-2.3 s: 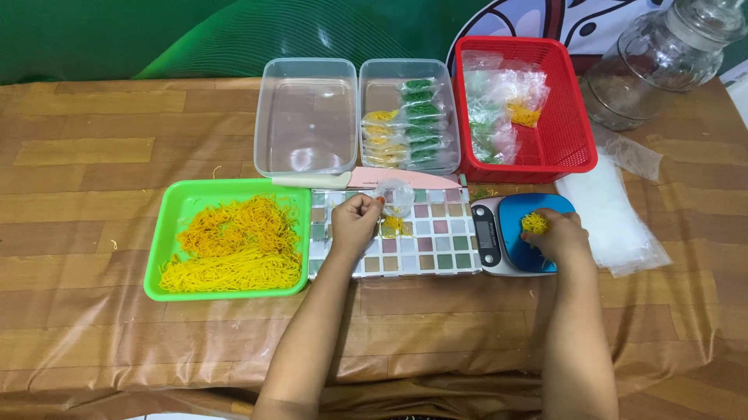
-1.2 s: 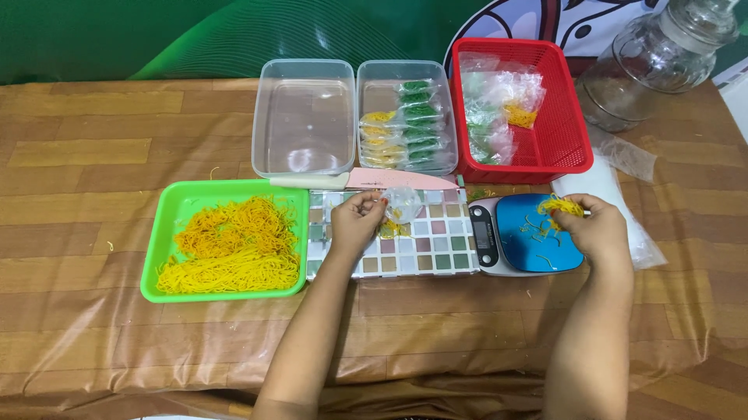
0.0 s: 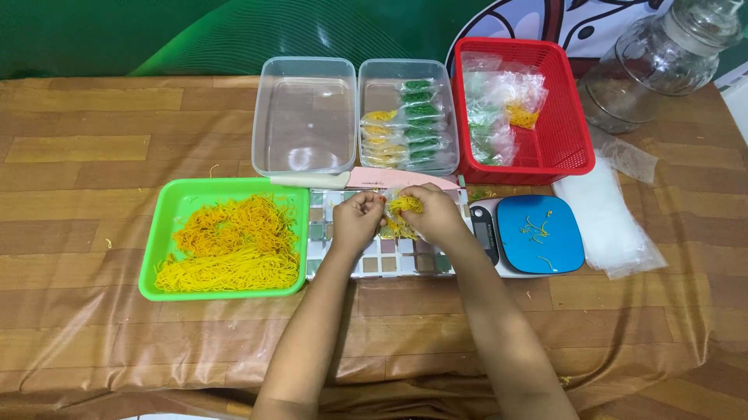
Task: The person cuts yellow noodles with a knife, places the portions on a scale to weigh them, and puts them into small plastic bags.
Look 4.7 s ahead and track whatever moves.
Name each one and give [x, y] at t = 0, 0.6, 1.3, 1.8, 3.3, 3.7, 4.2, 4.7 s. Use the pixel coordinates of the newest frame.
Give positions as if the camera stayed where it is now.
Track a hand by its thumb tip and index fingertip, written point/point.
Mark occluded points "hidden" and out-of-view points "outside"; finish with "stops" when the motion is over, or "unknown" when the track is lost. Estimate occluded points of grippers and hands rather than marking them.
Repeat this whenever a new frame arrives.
right hand: [405, 214]/[403, 193] [399, 214]/[401, 189] [405, 211]/[406, 197] [413, 240]/[422, 206] [411, 206]/[411, 204] [418, 217]/[418, 211] [396, 230]/[406, 192] [399, 226]/[407, 201]

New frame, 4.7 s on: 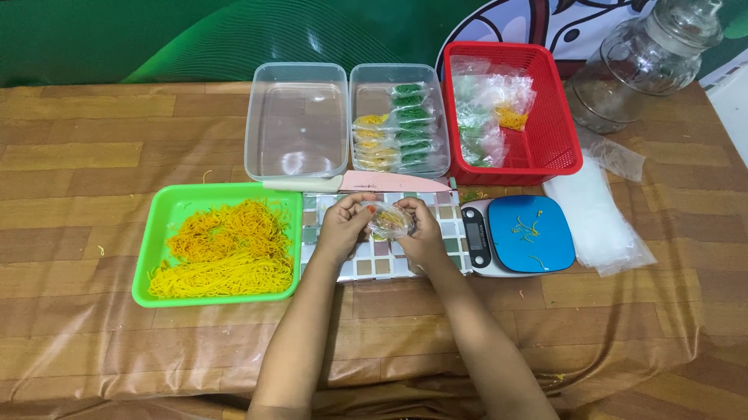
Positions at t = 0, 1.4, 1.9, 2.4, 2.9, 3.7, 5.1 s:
small clear plastic bag: [388, 219] [388, 205] [386, 206] [387, 209] [388, 208] [403, 217] [395, 223]
portion of yellow noodles: [388, 219] [389, 204] [388, 206] [387, 209] [390, 207] [399, 223] [391, 237]
few loose yellow noodle strands: [527, 229] [517, 217] [396, 211] hidden hidden hidden hidden
left hand: [372, 209]/[375, 199] [366, 201]/[371, 189] [367, 203]/[370, 191] [373, 210]/[376, 195] [364, 203]/[371, 196] [383, 216]/[385, 210] [385, 220]/[385, 206]
right hand: [390, 229]/[397, 205] [521, 219]/[524, 220] [404, 214]/[402, 212] [400, 211]/[394, 199] [402, 223]/[407, 194] [419, 212]/[411, 202] [393, 225]/[392, 218]

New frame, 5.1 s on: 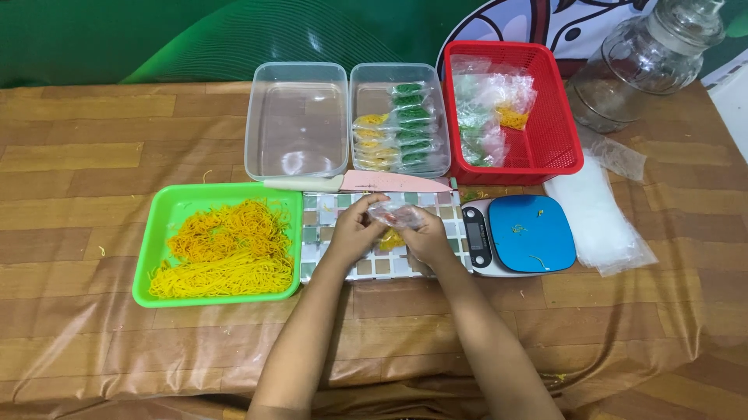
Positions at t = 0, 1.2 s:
right hand: [393, 224]/[392, 216] [401, 220]/[407, 192]

